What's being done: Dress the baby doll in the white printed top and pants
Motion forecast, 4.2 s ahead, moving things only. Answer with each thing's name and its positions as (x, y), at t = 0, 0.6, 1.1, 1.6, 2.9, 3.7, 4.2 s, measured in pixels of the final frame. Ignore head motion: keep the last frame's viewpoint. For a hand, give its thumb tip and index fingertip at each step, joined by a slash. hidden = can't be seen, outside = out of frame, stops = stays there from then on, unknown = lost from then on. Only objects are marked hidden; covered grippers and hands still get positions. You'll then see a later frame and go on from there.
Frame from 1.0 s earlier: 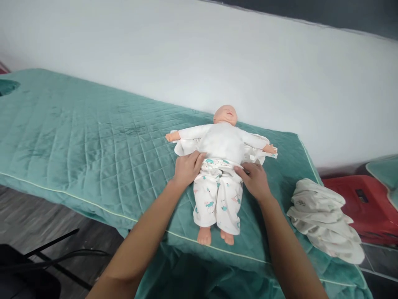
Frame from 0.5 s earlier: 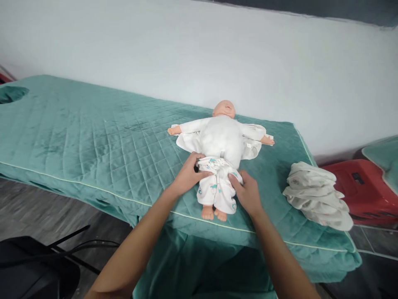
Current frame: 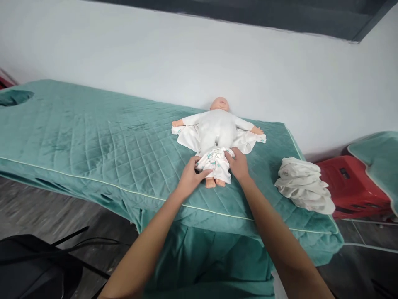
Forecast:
baby doll: (218, 133) (218, 133) (218, 133) (218, 133) (156, 111) (144, 115) (144, 115)
white pants with teal print: (214, 164) (211, 174) (215, 190) (191, 187) (173, 160) (174, 172) (219, 159)
white top with teal print: (244, 140) (244, 140) (244, 140) (244, 140) (244, 140) (217, 142) (238, 144)
left hand: (209, 167)/(203, 159) (211, 185)/(205, 170) (206, 195)/(197, 186) (167, 158)/(156, 148) (143, 107)/(148, 114) (171, 168)/(184, 162) (230, 135)/(229, 110)
right hand: (226, 152)/(227, 156) (214, 189)/(221, 175) (225, 202)/(232, 198) (223, 159)/(228, 165) (166, 92)/(172, 97) (224, 128)/(226, 128) (235, 121)/(224, 128)

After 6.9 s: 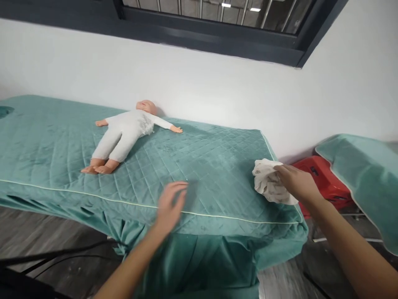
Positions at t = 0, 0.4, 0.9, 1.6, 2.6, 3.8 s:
white top with pale print: (268, 176) (255, 149) (229, 155) (198, 166) (219, 150) (205, 154)
white pants with pale print: (277, 191) (267, 178) (244, 174) hidden (266, 187) (266, 187)
right hand: (277, 173)/(272, 170) (262, 126)/(253, 123) (235, 179)/(240, 163) unknown

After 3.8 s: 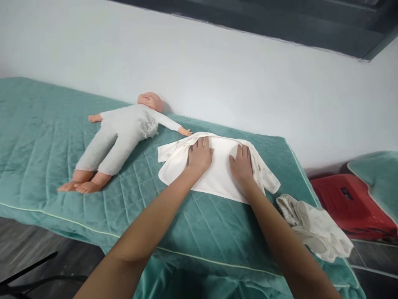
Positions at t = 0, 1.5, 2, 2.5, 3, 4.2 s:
baby doll: (126, 126) (155, 130) (224, 156) (222, 166) (228, 167) (233, 163)
white top with pale print: (220, 166) (208, 165) (208, 165) (196, 166) (197, 167) (205, 163)
left hand: (210, 150)/(207, 138) (133, 124)/(147, 132) (218, 158)/(218, 153) (196, 148)/(194, 145) (184, 140)/(184, 142) (200, 143)/(200, 143)
right hand: (232, 156)/(238, 147) (160, 99)/(172, 102) (236, 128)/(243, 128) (196, 142)/(196, 135) (202, 141)/(206, 139) (254, 146)/(255, 145)

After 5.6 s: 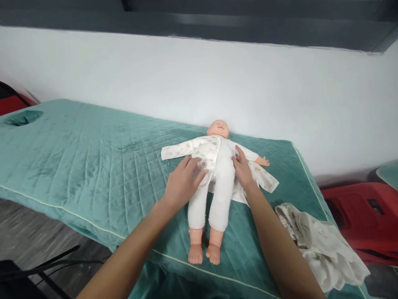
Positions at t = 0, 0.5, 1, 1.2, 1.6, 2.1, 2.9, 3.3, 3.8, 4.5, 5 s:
baby doll: (217, 164) (216, 162) (214, 157) (214, 156) (216, 157) (216, 158) (212, 159) (211, 159) (211, 169) stops
white top with pale print: (206, 154) (207, 153) (208, 147) (208, 145) (234, 174) (242, 176) (244, 173) (236, 169) (216, 158) (213, 163) (208, 165)
left hand: (206, 172)/(204, 163) (219, 179)/(218, 179) (256, 160)/(264, 158) (253, 158)/(260, 156) (252, 156)/(258, 155) (254, 155)/(258, 153) (248, 160)/(252, 160) (250, 161)/(249, 159) (243, 144)/(243, 140) (213, 134)/(220, 130) (186, 187)/(190, 178)

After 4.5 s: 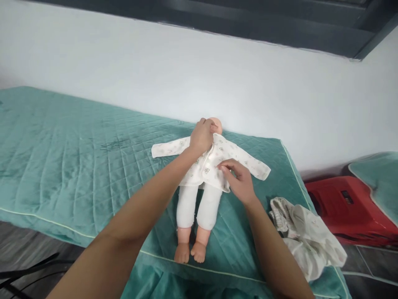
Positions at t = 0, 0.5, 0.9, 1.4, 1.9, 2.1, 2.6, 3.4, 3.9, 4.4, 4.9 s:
white pants with pale print: (308, 237) (308, 237) (308, 237) (308, 237) (308, 237) (308, 237) (300, 228) outside hidden outside (183, 261)
left hand: (208, 132)/(214, 128) (180, 187)/(184, 177) (185, 182)/(187, 178) (181, 186)/(183, 179) (161, 167)/(163, 174) (161, 182)/(161, 192) (187, 213)/(185, 217) outside unknown
right hand: (221, 169)/(217, 169) (215, 189)/(219, 170) (226, 192)/(224, 186) (234, 195)/(233, 183) (250, 181)/(247, 182) (253, 208)/(250, 205) (287, 230)/(296, 230) unknown

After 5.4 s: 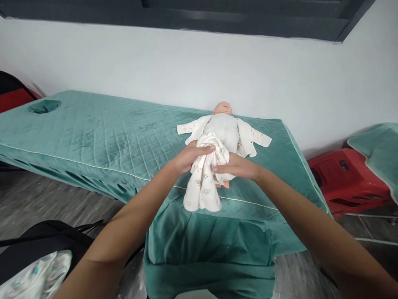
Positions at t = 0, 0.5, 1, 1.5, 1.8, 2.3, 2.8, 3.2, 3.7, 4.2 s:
white pants with pale print: (206, 170) (213, 170) (219, 184) (219, 190) (224, 186) (224, 159) (224, 150) (211, 150) (214, 146) (215, 149)
left hand: (216, 149)/(217, 148) (221, 151)/(224, 147) (229, 175)/(227, 174) (230, 182)/(231, 179) (232, 176)/(235, 173) (231, 145)/(231, 143) (227, 137)/(226, 135) (209, 145)/(210, 140) (209, 139)/(207, 139) (215, 149)/(214, 139)
right hand: (213, 169)/(208, 166) (225, 158)/(217, 151) (231, 174)/(226, 171) (231, 179)/(228, 175) (238, 174)/(237, 173) (238, 152)/(235, 148) (239, 144)/(237, 142) (214, 149)/(215, 145) (215, 137)/(215, 137) (214, 133)/(212, 134)

